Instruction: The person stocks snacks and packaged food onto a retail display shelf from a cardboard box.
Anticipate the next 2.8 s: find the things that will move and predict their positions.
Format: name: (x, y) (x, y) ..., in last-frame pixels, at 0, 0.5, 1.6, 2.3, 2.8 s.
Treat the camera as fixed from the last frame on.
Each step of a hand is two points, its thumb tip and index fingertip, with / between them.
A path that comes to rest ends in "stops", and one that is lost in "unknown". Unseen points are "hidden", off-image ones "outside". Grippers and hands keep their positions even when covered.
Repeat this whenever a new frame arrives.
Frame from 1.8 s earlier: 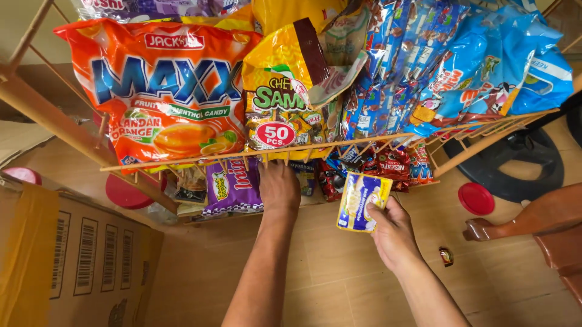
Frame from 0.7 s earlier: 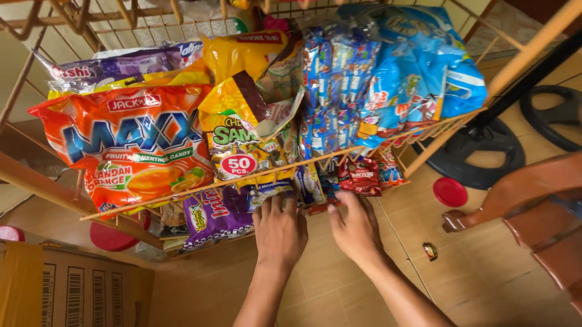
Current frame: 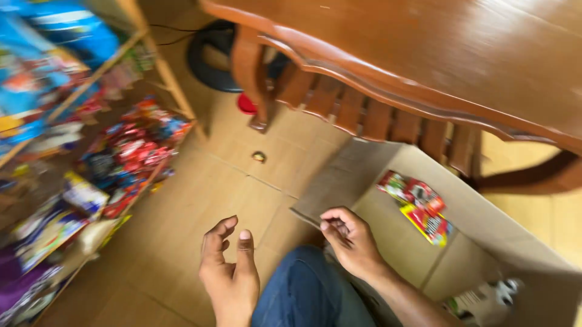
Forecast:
red and black coffee sachet: (424, 196) (424, 196) (424, 196) (423, 221) (405, 227)
red and yellow Datu Puti pouch: (428, 224) (428, 224) (437, 238) (461, 230) (461, 230)
left hand: (245, 232)/(235, 223) (397, 253)/(393, 239) (399, 250)/(389, 239) (400, 250)/(389, 237) (403, 248)/(384, 235)
right hand: (323, 226)/(322, 221) (400, 244)/(399, 240) (433, 250)/(430, 249) (425, 235)/(427, 237) (388, 180)/(389, 185)

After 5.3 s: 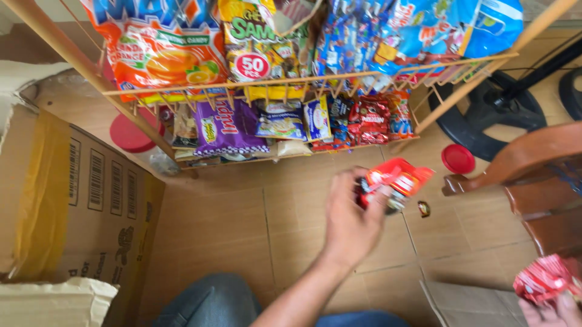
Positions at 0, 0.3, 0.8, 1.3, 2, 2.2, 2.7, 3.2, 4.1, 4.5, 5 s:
red and black coffee sachet: (393, 184) (285, 125) (264, 120) (264, 118) stops
red Nescafe sachet: hidden (415, 168) (319, 131) (292, 111) (300, 110) stops
left hand: (385, 190)/(367, 176) (278, 127)/(267, 128) (252, 111)/(239, 104) (257, 108)/(248, 96) (265, 110)/(254, 97) (293, 135)/(285, 121) (414, 241)/(409, 230) outside outside outside outside

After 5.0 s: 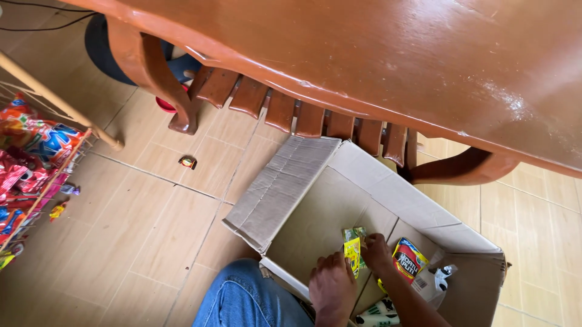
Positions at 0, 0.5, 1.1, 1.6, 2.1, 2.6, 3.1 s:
small yellow seasoning sachet: (352, 255) (355, 254) (283, 200) outside outside outside outside
green seasoning sachet: (356, 239) (389, 256) (325, 212) (247, 157) outside outside outside
left hand: (348, 261)/(342, 263) (351, 260)/(346, 261) (276, 215)/(275, 217) outside outside outside outside
right hand: (360, 245)/(370, 238) (378, 268)/(375, 271) (332, 174)/(324, 177) (257, 151)/(251, 139) outside outside outside

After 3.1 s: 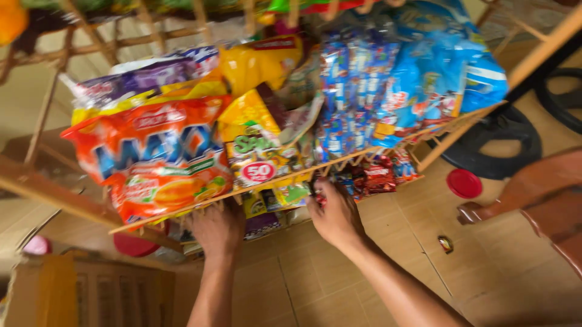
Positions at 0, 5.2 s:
left hand: (234, 196)/(218, 181) (387, 237)/(385, 219)
right hand: (311, 200)/(320, 188) (508, 270)/(518, 253)

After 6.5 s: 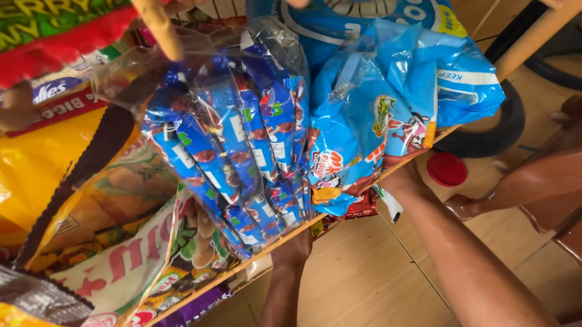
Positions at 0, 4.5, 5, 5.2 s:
white cow-print milk pouch: (389, 202) (292, 315) stops
left hand: (305, 224)/(302, 213) outside outside outside

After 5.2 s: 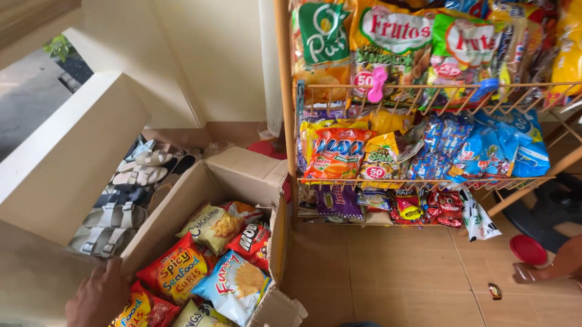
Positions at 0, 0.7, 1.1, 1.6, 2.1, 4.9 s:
large cardboard snack box with yellow tape: (205, 250) (182, 243) (190, 245) (199, 229) (219, 206) (188, 273)
red and yellow Spicy Seafood Curls bag: (143, 311) (143, 311) (161, 300) (189, 283) (267, 171) hidden
left hand: (134, 279)/(119, 268) (133, 307)/(111, 293) (164, 302)/(156, 286) (173, 284)/(170, 279) (221, 241)/(205, 217) unknown

